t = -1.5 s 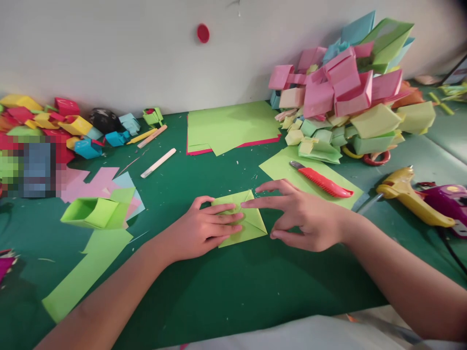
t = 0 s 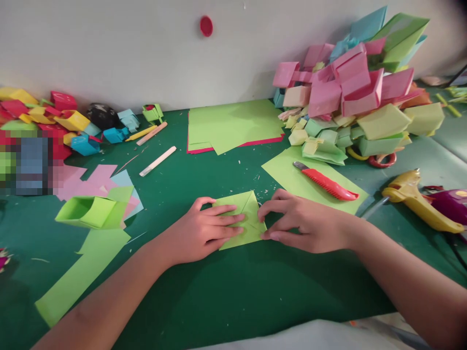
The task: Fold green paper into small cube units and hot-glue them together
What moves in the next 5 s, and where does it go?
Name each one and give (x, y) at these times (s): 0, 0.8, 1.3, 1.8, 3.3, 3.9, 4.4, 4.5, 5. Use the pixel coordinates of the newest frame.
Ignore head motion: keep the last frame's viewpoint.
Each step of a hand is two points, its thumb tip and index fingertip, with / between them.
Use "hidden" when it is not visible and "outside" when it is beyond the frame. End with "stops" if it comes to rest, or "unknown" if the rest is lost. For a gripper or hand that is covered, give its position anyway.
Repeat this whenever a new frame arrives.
folded green paper square: (239, 220) (240, 218) (240, 218) (240, 218) (238, 218) (237, 217) (236, 205) stops
left hand: (227, 234)/(247, 234) (236, 247)/(243, 235) (235, 248)/(244, 233) (229, 247)/(245, 234) (221, 232)/(238, 223) (233, 245)/(237, 229) (225, 223)/(234, 211) (225, 222)/(236, 210) (219, 214)/(230, 208)
right hand: (272, 238)/(271, 248) (258, 248)/(244, 245) (267, 243)/(265, 250) (268, 244)/(266, 251) (263, 242)/(259, 242) (259, 237)/(242, 227) (259, 212)/(246, 209) (257, 209)/(247, 207) (257, 216)/(244, 201)

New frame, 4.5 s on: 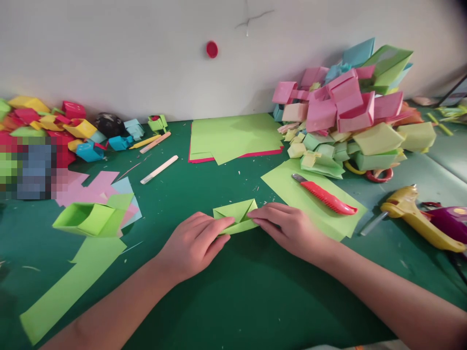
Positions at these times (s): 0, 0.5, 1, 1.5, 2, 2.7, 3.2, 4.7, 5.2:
left hand: (225, 233)/(236, 221) (219, 225)/(230, 218) (226, 229)/(232, 215) (229, 236)/(236, 229) (224, 246)/(237, 235) (225, 258)/(236, 238) (241, 270)/(238, 236) (204, 238)/(221, 244) (204, 240)/(222, 242)
right hand: (257, 221)/(248, 219) (257, 228)/(244, 213) (258, 222)/(252, 219) (255, 232)/(245, 232) (254, 235)/(246, 235) (254, 244)/(244, 236) (250, 251)/(240, 239) (264, 232)/(250, 219) (260, 236)/(247, 230)

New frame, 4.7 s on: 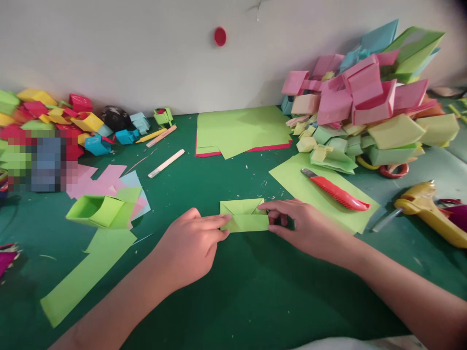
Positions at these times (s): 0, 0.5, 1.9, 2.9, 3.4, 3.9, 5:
folded green paper square: (244, 216) (244, 214) (248, 215) (250, 225) (246, 225) (244, 223) (251, 223)
left hand: (212, 231)/(229, 237) (213, 232)/(230, 235) (234, 217)/(235, 217) (249, 237)/(248, 218) (244, 230)/(242, 227) (248, 259)/(245, 226) (234, 226)/(237, 207)
right hand: (272, 226)/(258, 213) (269, 230)/(255, 224) (262, 213)/(262, 213) (263, 217)/(254, 224) (261, 233)/(245, 233) (271, 249)/(247, 232) (269, 209)/(253, 203)

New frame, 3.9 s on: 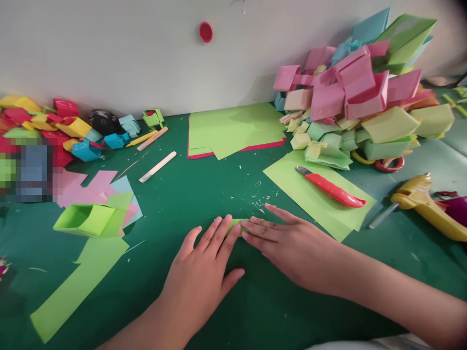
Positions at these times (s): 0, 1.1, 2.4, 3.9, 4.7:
folded green paper square: (239, 227) (245, 226) (250, 235) (245, 221) (245, 220)
left hand: (243, 264)/(239, 229) (228, 230)/(230, 210) (243, 257)/(254, 242) (229, 244)/(245, 239) (229, 229)/(235, 222)
right hand: (266, 251)/(241, 236) (263, 211)/(246, 205) (272, 234)/(249, 227) (270, 235)/(256, 228) (264, 220)/(255, 219)

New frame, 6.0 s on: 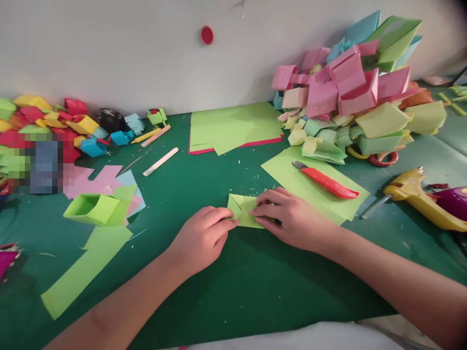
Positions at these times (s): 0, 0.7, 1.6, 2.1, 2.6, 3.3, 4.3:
left hand: (225, 223)/(238, 225) (227, 229)/(239, 224) (233, 234)/(241, 227) (231, 228)/(238, 226) (231, 230)/(238, 229) (229, 250)/(238, 228) (229, 212)/(232, 194)
right hand: (258, 217)/(251, 218) (259, 216)/(255, 221) (263, 225)/(246, 224) (262, 218)/(246, 218) (265, 219)/(248, 218) (264, 230)/(251, 216) (251, 203)/(246, 192)

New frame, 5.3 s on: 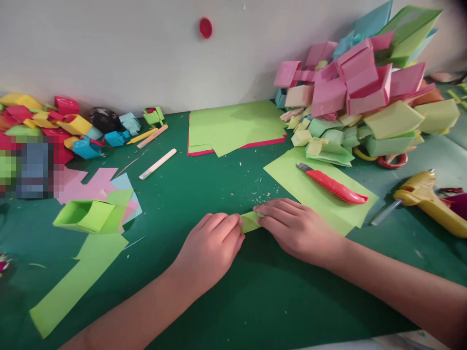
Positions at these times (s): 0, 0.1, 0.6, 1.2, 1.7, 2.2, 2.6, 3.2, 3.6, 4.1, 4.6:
folded green paper square: (249, 222) (250, 222) (250, 222) (251, 222) (250, 228) (247, 226) (245, 231) (241, 240) (239, 237) (244, 248) (246, 253)
left hand: (240, 234)/(243, 230) (240, 235)/(242, 231) (247, 249)/(244, 227) (248, 267)/(246, 230) (238, 236)/(241, 237) (222, 224)/(237, 221) (220, 229)/(230, 235) (227, 239)/(234, 229) (221, 229)/(228, 214) (214, 233)/(236, 236) (232, 235)/(228, 229)
right hand: (269, 223)/(259, 227) (272, 226)/(259, 227) (287, 229)/(258, 221) (277, 238)/(255, 217) (270, 234)/(258, 223) (259, 212)/(250, 210) (258, 216)/(246, 216) (258, 237)/(252, 228) (263, 242)/(261, 242) (291, 256)/(270, 268) (270, 279)/(268, 274)

